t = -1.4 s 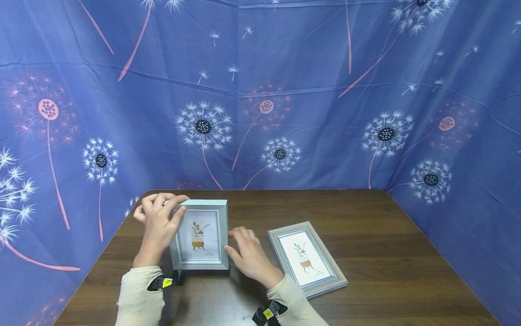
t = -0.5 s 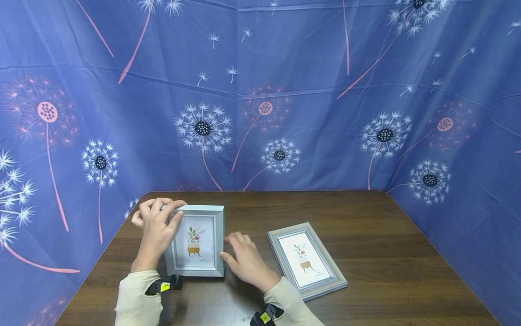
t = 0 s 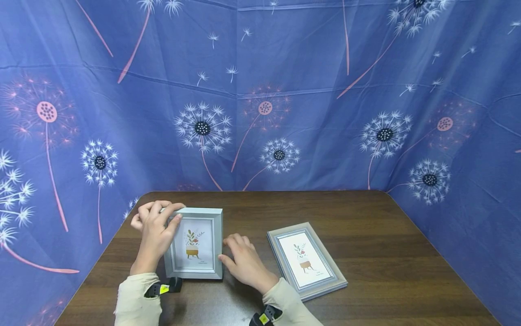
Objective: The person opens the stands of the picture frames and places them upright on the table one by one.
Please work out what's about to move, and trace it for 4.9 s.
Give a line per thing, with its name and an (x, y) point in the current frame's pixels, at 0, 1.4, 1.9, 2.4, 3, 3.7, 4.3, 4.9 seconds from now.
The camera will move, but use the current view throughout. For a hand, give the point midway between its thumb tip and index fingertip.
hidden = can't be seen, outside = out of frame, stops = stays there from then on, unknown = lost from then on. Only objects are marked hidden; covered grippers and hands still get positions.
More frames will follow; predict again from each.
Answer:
left hand: (184, 212) (184, 217) (184, 218) (183, 218) (183, 214) (198, 213) (216, 215) (233, 218)
right hand: (225, 252) (224, 256) (224, 257) (224, 258) (230, 250) (245, 245) (261, 243) (276, 240)

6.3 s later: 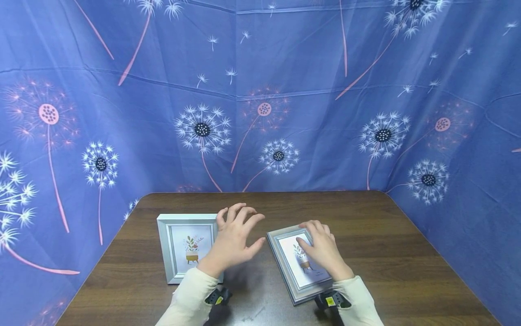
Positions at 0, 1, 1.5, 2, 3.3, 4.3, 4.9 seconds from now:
left hand: (269, 230) (281, 236) (286, 236) stops
right hand: (304, 235) (316, 231) (323, 229) (328, 230) (337, 231) (348, 235) (350, 239)

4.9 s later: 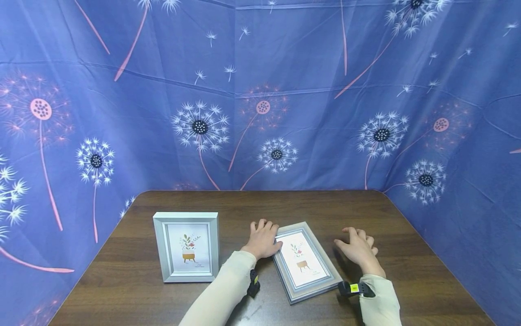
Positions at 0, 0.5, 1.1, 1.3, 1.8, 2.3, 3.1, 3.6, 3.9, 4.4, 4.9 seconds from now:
left hand: (285, 237) (283, 236) (281, 236) (280, 237) (282, 233) (285, 227) (287, 221) (291, 219) (292, 219) (294, 218) (298, 219)
right hand: (347, 238) (348, 238) (347, 239) (347, 239) (346, 238) (347, 235) (346, 231) (347, 230) (349, 227) (350, 225) (352, 224)

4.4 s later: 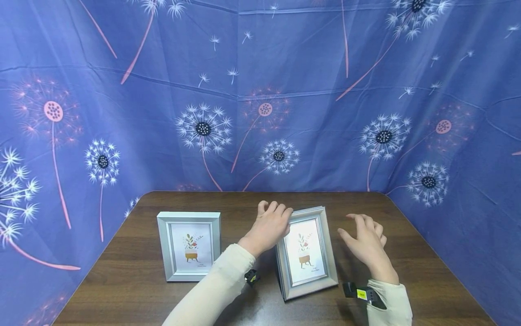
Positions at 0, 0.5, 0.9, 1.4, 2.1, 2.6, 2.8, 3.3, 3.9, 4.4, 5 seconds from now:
left hand: (295, 218) (299, 220) (301, 222) (302, 225) (304, 227) (305, 230) (305, 231) (304, 232) (301, 230) (296, 232) (289, 229)
right hand: (351, 226) (353, 225) (354, 225) (355, 225) (356, 226) (355, 227) (353, 227) (349, 228) (344, 233) (338, 234) (335, 235)

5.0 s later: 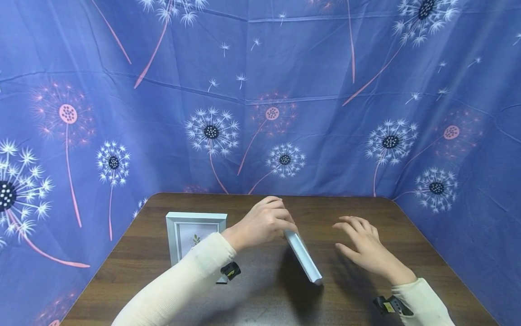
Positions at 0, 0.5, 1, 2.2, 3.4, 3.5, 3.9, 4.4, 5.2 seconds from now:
gray-blue picture frame with ridged border: (302, 251) (304, 248) (307, 248) (311, 245) stops
right hand: (341, 239) (337, 239) (333, 238) (324, 230) (323, 232) (323, 233) (324, 232) stops

